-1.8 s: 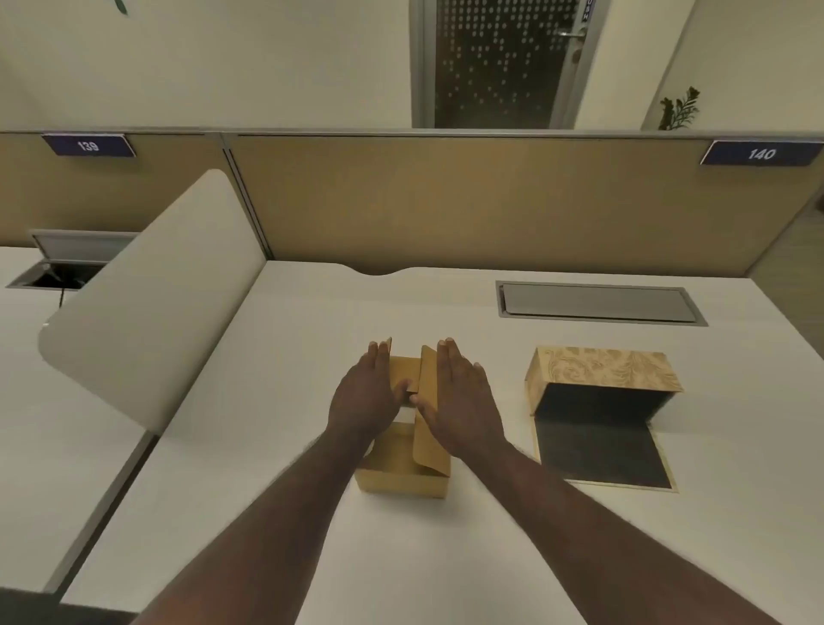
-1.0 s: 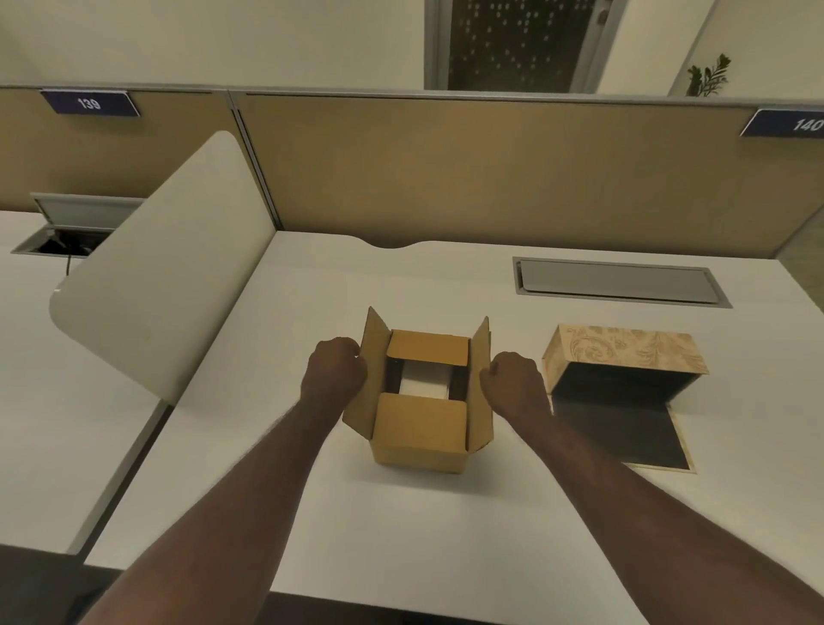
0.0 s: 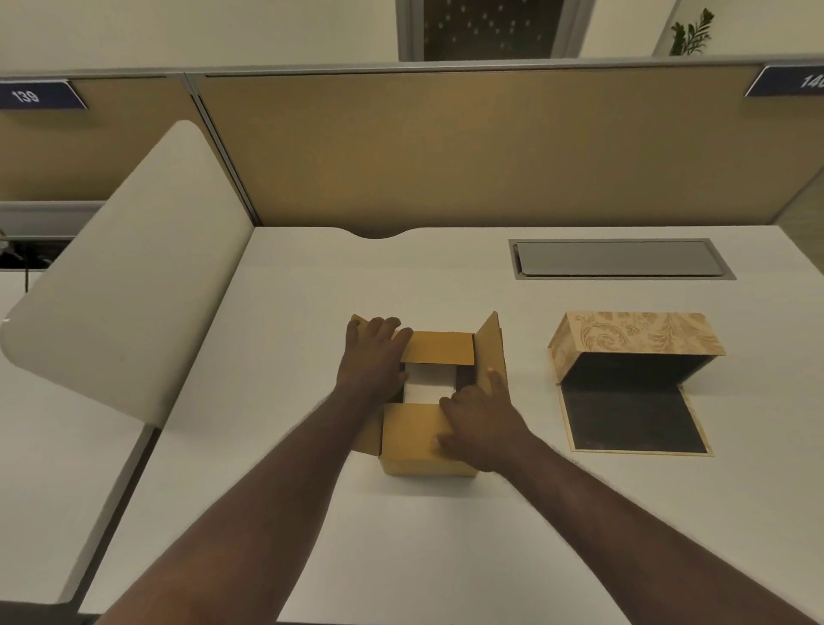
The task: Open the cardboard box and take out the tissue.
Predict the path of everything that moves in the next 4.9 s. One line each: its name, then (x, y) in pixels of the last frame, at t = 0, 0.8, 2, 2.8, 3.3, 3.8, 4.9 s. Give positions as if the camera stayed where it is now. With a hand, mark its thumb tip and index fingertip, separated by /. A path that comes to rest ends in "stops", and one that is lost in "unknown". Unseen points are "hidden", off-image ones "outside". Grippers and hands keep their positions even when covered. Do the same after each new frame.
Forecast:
stack of white tissues: (429, 385) (429, 385) (429, 400) (431, 401) (432, 401) (431, 397) (444, 339)
left hand: (402, 371)/(404, 335) (406, 319)/(409, 315) (437, 376)/(421, 399) (430, 379)/(417, 400) (431, 376)/(417, 402) (435, 364)/(431, 392) (439, 302)/(436, 316)
right hand: (437, 432)/(452, 418) (445, 489)/(449, 462) (441, 394)/(444, 412) (439, 382)/(436, 405) (439, 382)/(438, 406) (439, 377)/(432, 399) (453, 308)/(457, 318)

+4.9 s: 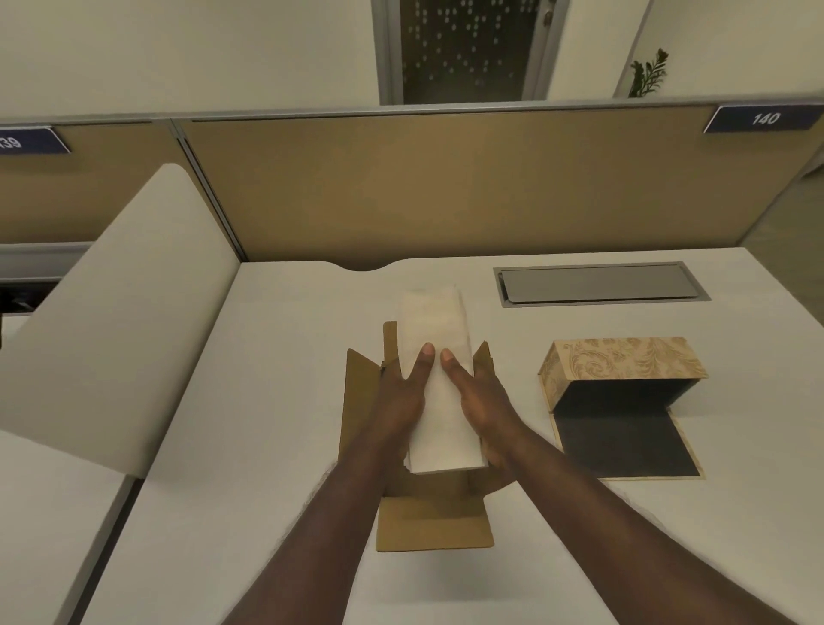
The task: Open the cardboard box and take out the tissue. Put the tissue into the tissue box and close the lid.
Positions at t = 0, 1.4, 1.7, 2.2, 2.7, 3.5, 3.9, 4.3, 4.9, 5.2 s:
stack of white tissues: (438, 380) (802, 444) (774, 460) (774, 456) (759, 418) (714, 385) (702, 385) (705, 384) (708, 376) (739, 366)
floral patterned tissue box: (622, 392) (622, 392) (622, 392) (622, 392) (622, 392) (622, 392) (622, 392) (622, 392) (622, 392) (623, 368)
left hand: (431, 341)/(428, 353) (669, 417)/(657, 430) (663, 437)/(644, 455) (665, 483)/(630, 492) (620, 436)/(590, 436) (604, 417)/(562, 405) (601, 412)/(549, 403) (601, 415)/(552, 407) (607, 409)/(538, 377) (609, 412)/(572, 341)
right hand: (445, 346)/(449, 354) (664, 399)/(638, 405) (657, 416)/(635, 427) (668, 424)/(656, 431) (689, 431)/(678, 427) (670, 416)/(673, 421) (669, 419)/(666, 427) (671, 419)/(667, 424) (665, 410)/(694, 392) (669, 413)/(677, 330)

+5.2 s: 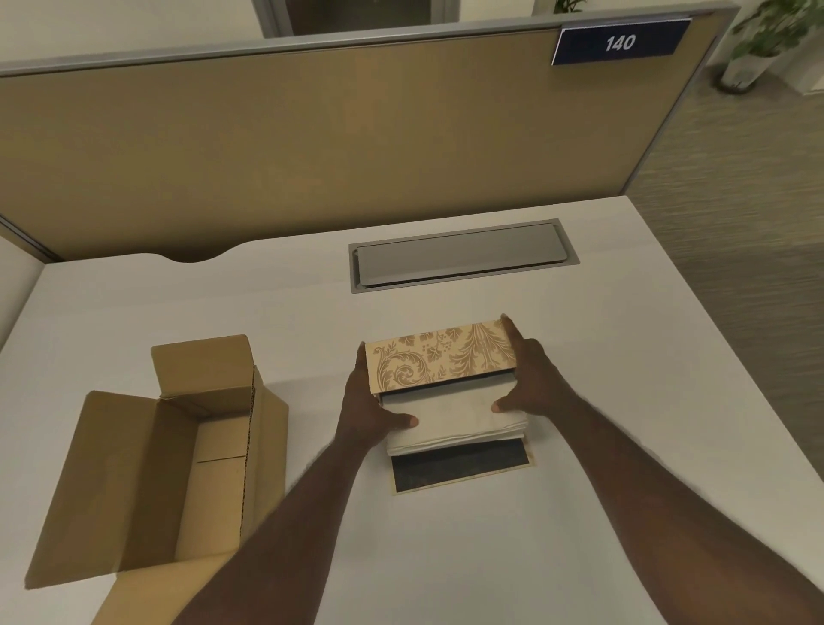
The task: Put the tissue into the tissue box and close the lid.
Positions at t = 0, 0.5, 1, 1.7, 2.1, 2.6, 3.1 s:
stack of white tissues: (456, 416) (451, 424) (455, 444) (463, 450) stops
floral patterned tissue box: (443, 369) (442, 379) (447, 393) (454, 407) (457, 418) (457, 432) (458, 436)
left hand: (419, 424)/(384, 345) (405, 424)/(368, 346) (418, 443)/(382, 358) (424, 441)/(395, 400) (419, 470)/(401, 427) (410, 491)/(409, 451) (414, 491)/(407, 451)
right hand: (490, 415)/(505, 319) (486, 416)/(502, 329) (487, 411)/(509, 343) (483, 429)/(514, 377) (495, 456)/(512, 413) (501, 478)/(516, 444) (501, 480)/(516, 449)

